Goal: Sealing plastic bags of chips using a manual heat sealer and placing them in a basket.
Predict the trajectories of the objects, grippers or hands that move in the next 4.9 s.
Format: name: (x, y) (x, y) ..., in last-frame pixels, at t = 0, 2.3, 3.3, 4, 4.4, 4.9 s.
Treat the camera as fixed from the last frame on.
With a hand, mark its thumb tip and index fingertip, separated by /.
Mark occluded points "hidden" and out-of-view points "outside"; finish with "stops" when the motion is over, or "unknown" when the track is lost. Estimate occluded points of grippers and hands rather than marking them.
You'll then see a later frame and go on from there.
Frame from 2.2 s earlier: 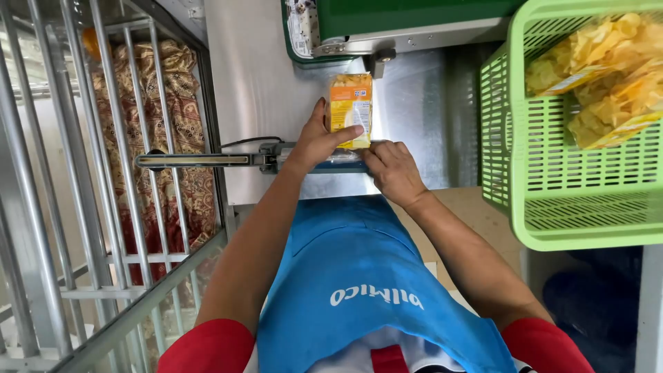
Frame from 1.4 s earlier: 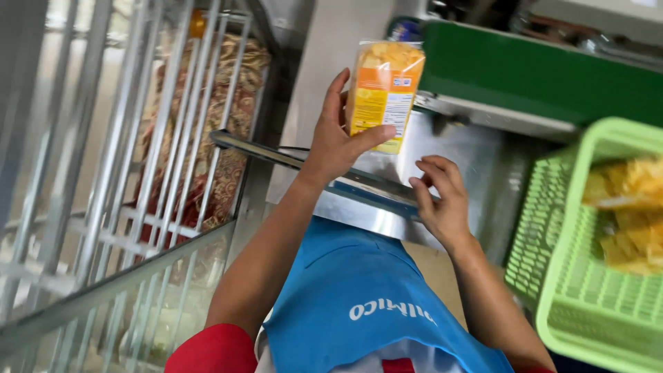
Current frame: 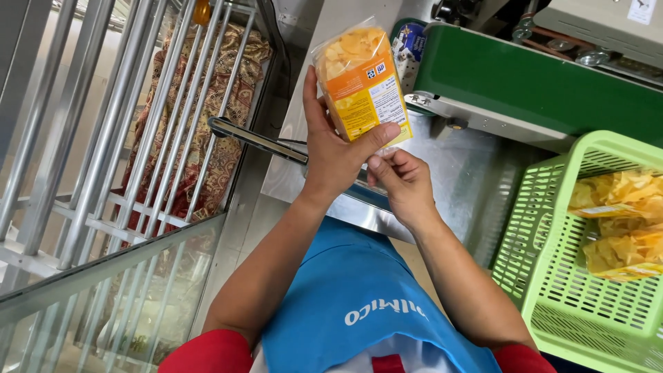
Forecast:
chip bag with yellow-orange label: (626, 255) (626, 255) (508, 158) (467, 106) (461, 108) (462, 94)
right hand: (372, 161)/(370, 166) (549, 227)/(554, 208) (610, 196)/(621, 197) (486, 109)/(557, 56) (487, 104)/(563, 57) (500, 100)/(553, 59)

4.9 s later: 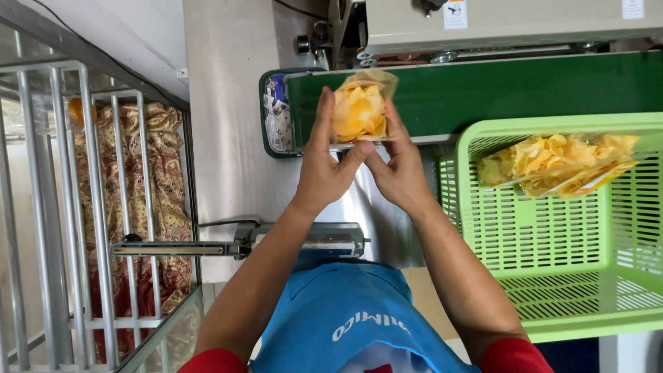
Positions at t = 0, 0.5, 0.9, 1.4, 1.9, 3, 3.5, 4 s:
chip bag with yellow-orange label: (360, 110) (362, 113) (359, 120) (365, 137) (365, 141) (360, 139) (357, 139) (355, 143)
left hand: (373, 149)/(328, 93) (359, 139)/(347, 122) (368, 144)/(359, 135) (373, 144)/(363, 135) (377, 146)/(366, 133) (361, 132)/(356, 121) (355, 134)/(350, 127) (348, 138)/(348, 132)
right hand: (361, 148)/(390, 100) (379, 139)/(382, 121) (377, 137)/(376, 134) (375, 143)/(378, 132) (377, 136)/(383, 121) (376, 136)/(383, 116) (383, 127)/(381, 121) (377, 128)/(372, 129)

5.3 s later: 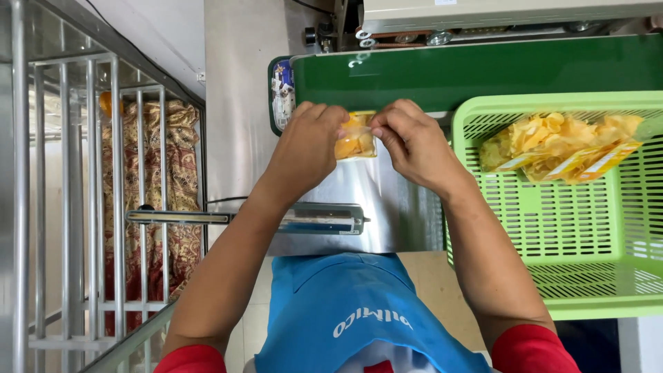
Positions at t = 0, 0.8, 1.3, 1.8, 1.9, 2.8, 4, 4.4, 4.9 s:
chip bag with yellow-orange label: (355, 136) (329, 187) (319, 172) (324, 178) stops
left hand: (342, 126)/(344, 126) (319, 172)/(320, 173) (312, 206)/(316, 207) (308, 221)/(311, 222) (309, 223)/(311, 223) (310, 244)/(314, 227) (325, 255)/(323, 224) (327, 244)/(325, 219) (322, 248)/(325, 229)
right hand: (373, 127)/(372, 129) (343, 177)/(345, 181) (338, 206)/(333, 206) (335, 223)/(328, 220) (335, 225)/(328, 222) (334, 230)/(327, 224) (333, 231)/(329, 227) (220, 226)/(211, 204) (214, 238)/(208, 211)

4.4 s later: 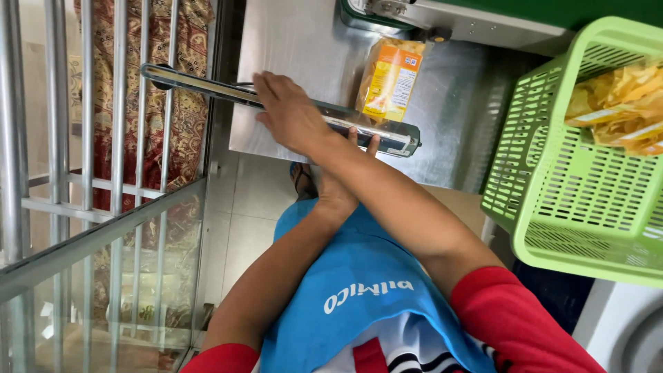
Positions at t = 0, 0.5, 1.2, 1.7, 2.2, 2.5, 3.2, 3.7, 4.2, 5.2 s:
chip bag with yellow-orange label: (391, 81) (389, 82) (394, 78) (394, 78) (394, 79) (393, 80) (393, 81) (392, 81) (400, 62) (395, 81)
blue-grey heat sealer lever arm: (207, 87) (223, 82) (360, 125) (359, 125) (359, 125) (359, 124) (359, 123) (361, 124) (301, 100) (216, 89)
left hand: (366, 164)/(374, 135) (364, 166)/(374, 146) (366, 182)/(378, 141) (367, 179)/(378, 141) (365, 169)/(378, 139) (365, 167)/(379, 139) (366, 166)/(379, 139) (368, 170)/(379, 139) (357, 167)/(376, 139) (377, 99)/(357, 68)
right hand: (262, 112)/(257, 81) (263, 119)/(262, 84) (394, 105)/(406, 116) (403, 102)/(409, 114) (406, 102)/(409, 115) (407, 102)/(410, 116) (409, 103)/(411, 117) (415, 103)/(412, 118) (361, 100)/(296, 59) (386, 143)/(390, 138)

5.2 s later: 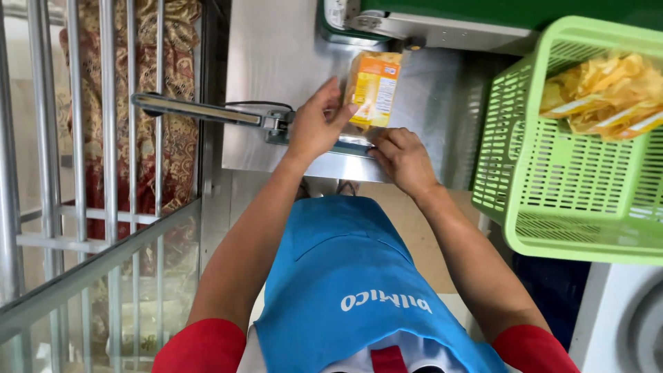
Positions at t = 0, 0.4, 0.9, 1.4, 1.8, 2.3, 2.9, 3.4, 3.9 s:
chip bag with yellow-orange label: (373, 90) (375, 92) (374, 91) (359, 72) (359, 59) (327, 81) (343, 102) (361, 104) (407, 177)
left hand: (358, 108)/(336, 80) (387, 113)/(344, 73) (386, 113)/(347, 76) (365, 89)/(338, 62) (364, 97)/(312, 35) (349, 124)/(268, 74) (375, 129)/(311, 90) (364, 127)/(332, 94) (410, 151)/(413, 146)
right hand: (370, 149)/(374, 144) (379, 147)/(374, 144) (379, 143)/(375, 139) (390, 129)/(380, 124) (374, 139)/(379, 108) (357, 152)/(362, 145) (394, 152)/(405, 137) (406, 145)/(412, 140) (421, 149)/(423, 149)

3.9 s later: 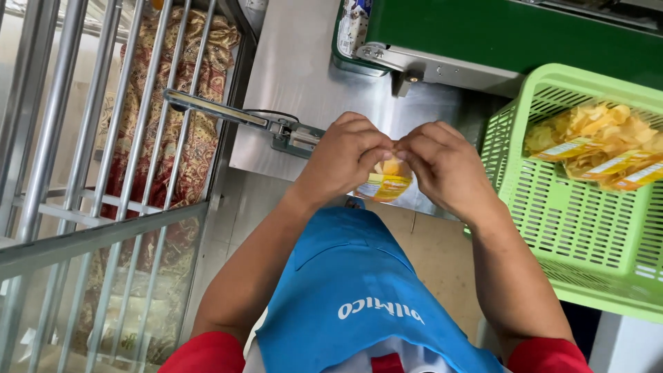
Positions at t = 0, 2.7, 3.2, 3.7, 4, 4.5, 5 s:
chip bag with yellow-orange label: (559, 135) (559, 135) (576, 140) (559, 16) (457, 21) (465, 7) (461, 7)
left hand: (389, 154)/(393, 150) (193, 158)/(196, 140) (408, 181)/(417, 170) (504, 94)/(498, 4) (461, 53)/outside (495, 54)/outside (494, 43)/outside
right hand: (397, 150)/(399, 150) (442, 169)/(443, 159) (577, 140)/(591, 130) (583, 27)/(586, 20) (532, 30)/outside (432, 53)/outside (443, 47)/outside

